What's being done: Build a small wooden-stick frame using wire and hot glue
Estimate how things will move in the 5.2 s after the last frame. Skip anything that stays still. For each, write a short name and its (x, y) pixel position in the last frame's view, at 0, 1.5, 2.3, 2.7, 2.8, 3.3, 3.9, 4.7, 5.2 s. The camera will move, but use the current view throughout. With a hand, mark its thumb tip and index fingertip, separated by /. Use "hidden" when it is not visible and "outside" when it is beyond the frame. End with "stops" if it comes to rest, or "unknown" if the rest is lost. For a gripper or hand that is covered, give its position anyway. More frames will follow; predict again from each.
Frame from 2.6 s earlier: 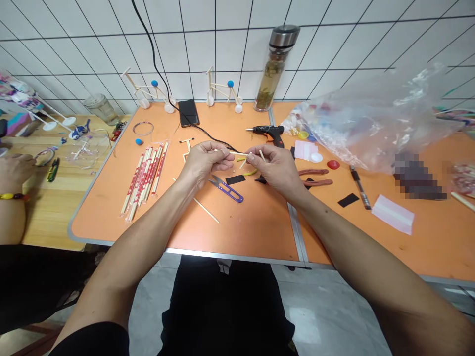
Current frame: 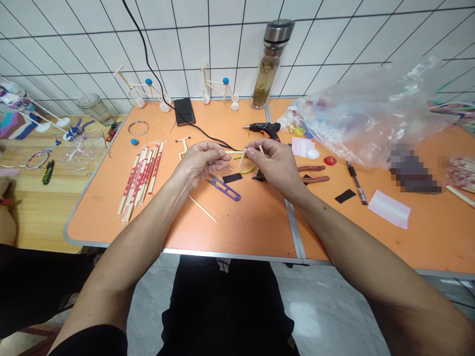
long wooden stick: (232, 152) (216, 144) (216, 167) (214, 169) (214, 168) (215, 171) (218, 173) (214, 169) (214, 169)
long wooden stick: (262, 150) (267, 150) (244, 158) (242, 160) (242, 160) (243, 162) (244, 165) (239, 162) (218, 151)
short wooden stick: (243, 157) (227, 143) (219, 158) (219, 158) (219, 158) (224, 164) (228, 168) stops
purple thread snips: (225, 188) (225, 188) (225, 188) (225, 188) (225, 188) (231, 195) (237, 202) stops
left hand: (226, 152)/(222, 151) (211, 145)/(208, 144) (211, 169)/(212, 170) (200, 170)/(200, 173) (204, 174)/(202, 177) (199, 175)/(202, 177) (208, 172)/(209, 174) (207, 160)/(211, 155) (202, 151)/(203, 154)
right hand: (242, 147)/(246, 153) (254, 151)/(251, 151) (245, 161)/(241, 164) (239, 167)/(238, 169) (229, 180)/(232, 179) (241, 194)/(242, 196) (245, 165)/(239, 168) (242, 164)/(235, 170) (233, 145)/(224, 148)

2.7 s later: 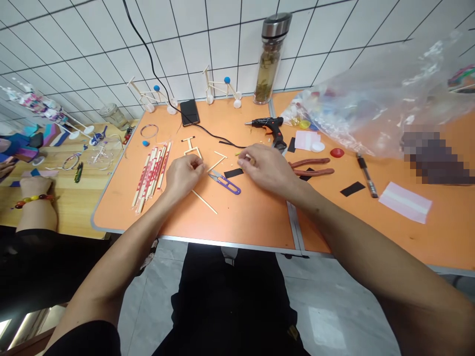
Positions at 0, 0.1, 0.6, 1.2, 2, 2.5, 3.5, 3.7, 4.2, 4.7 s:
long wooden stick: (242, 155) (242, 156) (244, 158) (245, 160) (239, 157) (220, 148) (220, 154) stops
short wooden stick: (220, 154) (221, 155) (226, 160) stops
purple thread snips: (226, 183) (227, 183) (232, 190) (237, 195) stops
left hand: (203, 167)/(203, 170) (207, 170)/(205, 173) (203, 171)/(207, 173) (211, 168)/(213, 171) (209, 156)/(213, 152) (205, 149)/(206, 151) (206, 154)/(208, 156) stops
right hand: (239, 162)/(239, 165) (230, 175)/(233, 174) (242, 188)/(244, 190) (245, 161)/(240, 164) (241, 159)/(236, 166) (234, 141)/(226, 145) (236, 150)/(232, 155) stops

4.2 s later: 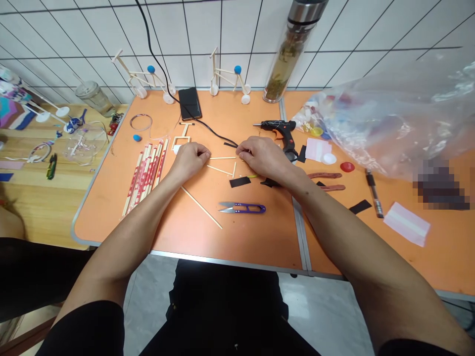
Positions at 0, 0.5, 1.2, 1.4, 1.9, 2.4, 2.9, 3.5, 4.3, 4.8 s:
long wooden stick: (223, 158) (223, 158) (224, 159) (223, 155) (228, 138) (220, 147) (219, 157) (224, 160) stops
left hand: (205, 155)/(210, 159) (206, 156)/(211, 158) (207, 159)/(210, 161) (207, 156)/(208, 158) (229, 152)/(217, 155) (214, 146)/(212, 142) (209, 155)/(212, 157) (206, 160)/(209, 162) stops
right hand: (243, 152)/(237, 157) (244, 152)/(237, 156) (241, 155)/(236, 161) (242, 149)/(235, 153) (223, 143)/(227, 147) (232, 150)/(227, 153) (232, 155)/(226, 159) (240, 154)/(233, 159) stops

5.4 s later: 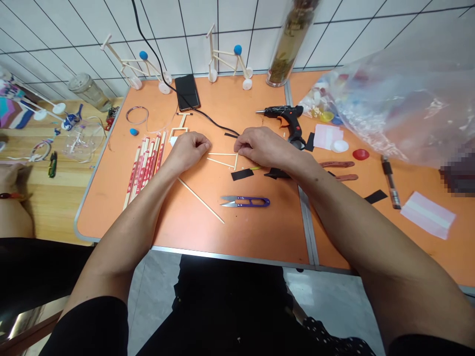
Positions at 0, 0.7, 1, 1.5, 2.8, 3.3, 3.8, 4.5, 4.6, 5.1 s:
left hand: (207, 147)/(210, 151) (202, 152)/(209, 153) (201, 152)/(209, 153) stops

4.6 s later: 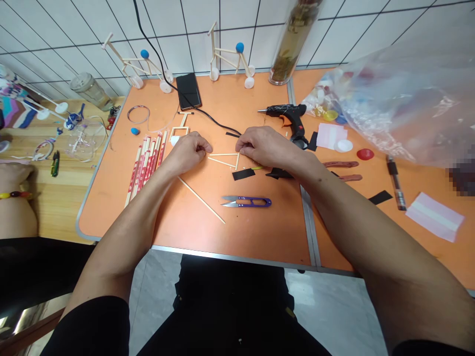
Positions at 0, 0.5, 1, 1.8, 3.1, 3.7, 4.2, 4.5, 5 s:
long wooden stick: (224, 153) (224, 154) (224, 154) (223, 153) (215, 118) (216, 130) (212, 127) (218, 123) (219, 125)
short wooden stick: (237, 160) (237, 160) (237, 160) (236, 164) (232, 129) (228, 143) (229, 138) (234, 135) (235, 136)
left hand: (200, 154)/(209, 152) (200, 154)/(209, 152) (200, 154)/(209, 152) (200, 152)/(209, 150) (243, 141)/(234, 145) (226, 151)/(222, 157) (235, 146)/(225, 154) (230, 139)/(219, 139) (212, 124)/(206, 128)
right hand: (243, 149)/(236, 153) (243, 149)/(237, 153) (244, 148)/(237, 153) (240, 162)/(238, 167) (224, 129)/(224, 131) (225, 136)/(234, 134) (216, 142)/(229, 142) (222, 133)/(235, 138) (225, 136)/(236, 139)

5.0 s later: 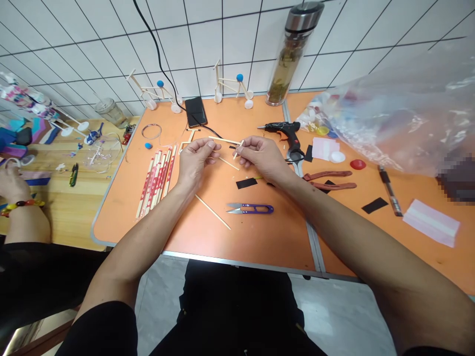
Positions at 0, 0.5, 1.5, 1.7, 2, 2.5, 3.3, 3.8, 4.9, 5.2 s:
long wooden stick: (227, 163) (227, 163) (227, 163) (227, 163) (227, 163) (227, 163) (227, 163) (227, 163) (224, 153) (224, 152)
long wooden stick: (224, 140) (224, 144) (226, 145) (226, 145) (225, 146) (226, 146) (234, 147) (232, 150) stops
short wooden stick: (238, 149) (238, 150) (239, 155) (239, 155) (238, 156) (238, 156) (242, 157) (242, 160) stops
left hand: (218, 139)/(213, 143) (217, 137)/(211, 144) (216, 140)/(213, 146) (215, 140)/(213, 146) (215, 141)/(213, 146) (214, 141)/(213, 147) (214, 151)/(212, 153) (224, 169)/(231, 168) (229, 177)/(232, 172) (229, 176)/(230, 167)
right hand: (230, 149)/(239, 152) (228, 146)/(238, 151) (231, 143)/(239, 151) (232, 144)/(239, 151) (234, 145)/(239, 152) (232, 145)/(239, 152) (241, 151)/(245, 149) (239, 156)/(244, 153) (246, 153)/(240, 157) (245, 154)/(241, 158)

